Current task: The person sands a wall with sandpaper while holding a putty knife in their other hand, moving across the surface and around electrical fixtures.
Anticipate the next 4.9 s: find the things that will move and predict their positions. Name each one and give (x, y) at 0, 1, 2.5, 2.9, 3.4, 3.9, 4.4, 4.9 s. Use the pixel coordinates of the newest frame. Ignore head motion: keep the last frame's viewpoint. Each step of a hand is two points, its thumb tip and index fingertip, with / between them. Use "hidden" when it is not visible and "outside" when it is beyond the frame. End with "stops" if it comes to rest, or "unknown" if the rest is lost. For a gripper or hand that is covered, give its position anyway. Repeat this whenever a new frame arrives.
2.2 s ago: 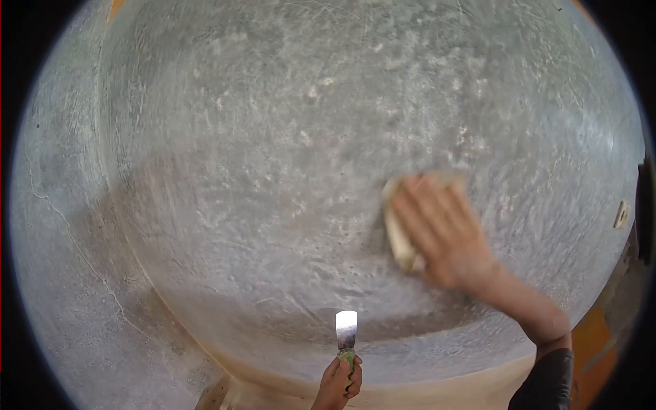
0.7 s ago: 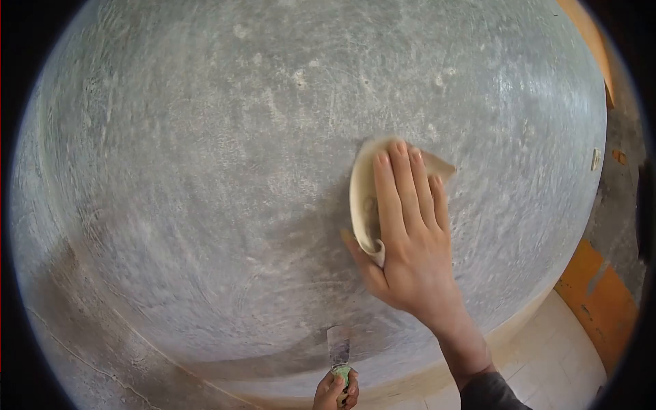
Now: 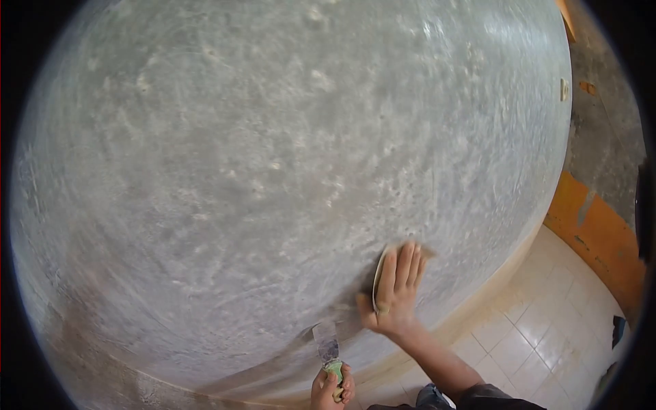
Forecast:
folded beige sandpaper: (398, 273) (460, 241) (515, 190) (521, 196) (523, 204) (530, 189) (537, 183) (550, 164)
green-handled putty knife: (331, 362) (364, 346) (467, 288) (471, 279) (478, 275) (504, 249) (521, 235) (521, 232)
left hand: (331, 369)/(344, 370) (363, 355)/(373, 356) (472, 290)/(473, 297) (474, 282)/(476, 290) (477, 281)/(481, 286) (505, 252)/(507, 257) (524, 238)/(523, 243) (524, 235)/(524, 239)
right hand: (358, 297)/(387, 257) (427, 258)/(465, 227) (492, 208)/(513, 178) (502, 209)/(522, 186) (506, 216)/(524, 194) (513, 202)/(530, 180) (524, 196)/(535, 175) (540, 175)/(549, 157)

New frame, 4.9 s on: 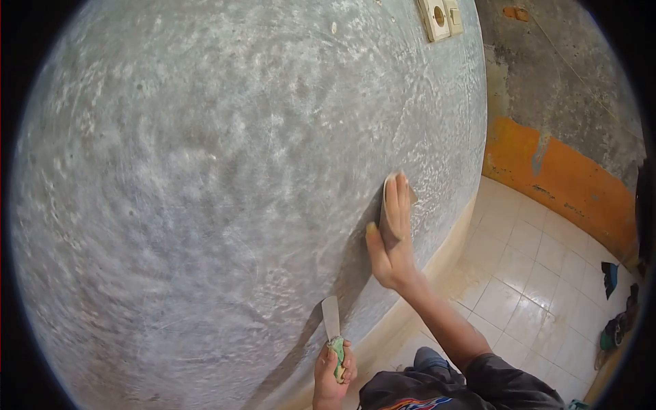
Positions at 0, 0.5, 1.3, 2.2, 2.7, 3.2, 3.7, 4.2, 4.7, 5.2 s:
folded beige sandpaper: (396, 207) (420, 196) (433, 216) (462, 150) (475, 132) (486, 117) (486, 100) (482, 95) (479, 95) (465, 110)
green-handled putty knife: (335, 339) (350, 324) (422, 248) (442, 204) (472, 163) (479, 155) (479, 151) (488, 149) (487, 161) (468, 182)
left hand: (330, 351)/(347, 344) (347, 334)/(362, 331) (420, 258)/(431, 255) (442, 209)/(451, 214) (473, 166)/(481, 169) (482, 155)/(487, 161) (481, 151)/(487, 158) (492, 151)/(501, 158) (491, 166)/(497, 163) (474, 189)/(477, 184)
right hand: (366, 241)/(390, 196) (391, 222)/(417, 184) (415, 231)/(428, 196) (444, 165)/(461, 136) (464, 146)/(470, 119) (474, 128)/(482, 104) (475, 114)/(481, 91) (482, 112)/(474, 87) (481, 111)/(471, 85) (460, 134)/(460, 101)

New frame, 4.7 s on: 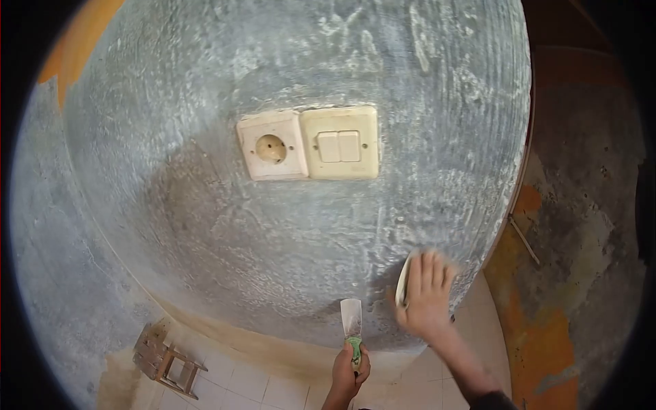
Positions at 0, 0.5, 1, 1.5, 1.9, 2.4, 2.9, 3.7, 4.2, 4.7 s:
folded beige sandpaper: (421, 279) (368, 276) (320, 278) (287, 261) (270, 252) (201, 234) (191, 234) (199, 267) (179, 264) (160, 262)
green-handled putty knife: (353, 337) (294, 320) (259, 306) (252, 314) (228, 301) (185, 292) (177, 286) (178, 284) (156, 275) (146, 271)
left hand: (345, 344)/(365, 351) (285, 327)/(305, 333) (253, 315)/(269, 319) (247, 321)/(262, 324) (220, 308)/(237, 311) (178, 297)/(193, 302) (170, 290)/(183, 296) (171, 290)/(183, 294) (148, 278)/(159, 283) (140, 272)/(149, 280)
right hand: (400, 297)/(416, 259) (337, 289)/(367, 263) (294, 283)/(319, 265) (270, 272)/(285, 245) (247, 264)/(266, 240) (193, 245)/(199, 224) (184, 243)/(188, 224) (193, 273)/(197, 253) (176, 265)/(180, 253) (157, 263)/(161, 251)

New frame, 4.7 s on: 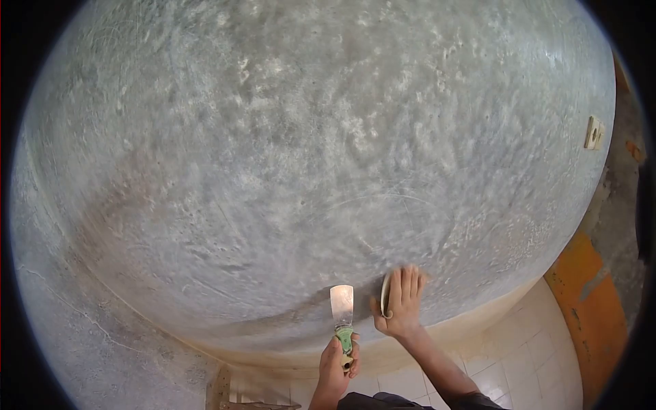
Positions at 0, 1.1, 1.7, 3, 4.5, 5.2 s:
folded beige sandpaper: (401, 290) (388, 262) (293, 255) (243, 309) (225, 295) (211, 273)
green-handled putty knife: (343, 327) (332, 332) (236, 328) (188, 319) stops
left hand: (333, 338)/(355, 338) (333, 344)/(345, 339) (228, 337)/(249, 337) (179, 327)/(197, 330) stops
right hand: (374, 299)/(398, 270) (358, 285)/(378, 244) (264, 269)/(291, 240) (233, 313)/(241, 293) (215, 298)/(219, 276) (199, 288)/(202, 263)

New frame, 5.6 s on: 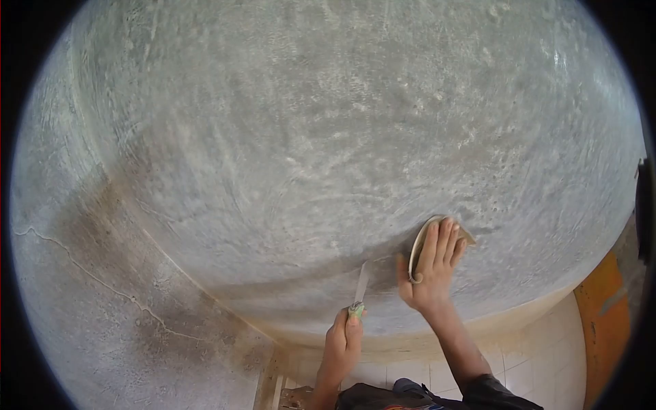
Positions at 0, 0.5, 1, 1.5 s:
folded beige sandpaper: (436, 244) (434, 252) (411, 278) (431, 273)
left hand: (354, 317)/(362, 314) (345, 316)/(354, 313) (350, 318)/(349, 308) (349, 317)/(349, 307)
right hand: (403, 264)/(430, 230) (404, 270)/(429, 237) (390, 288)/(410, 257) (414, 287)/(427, 252)

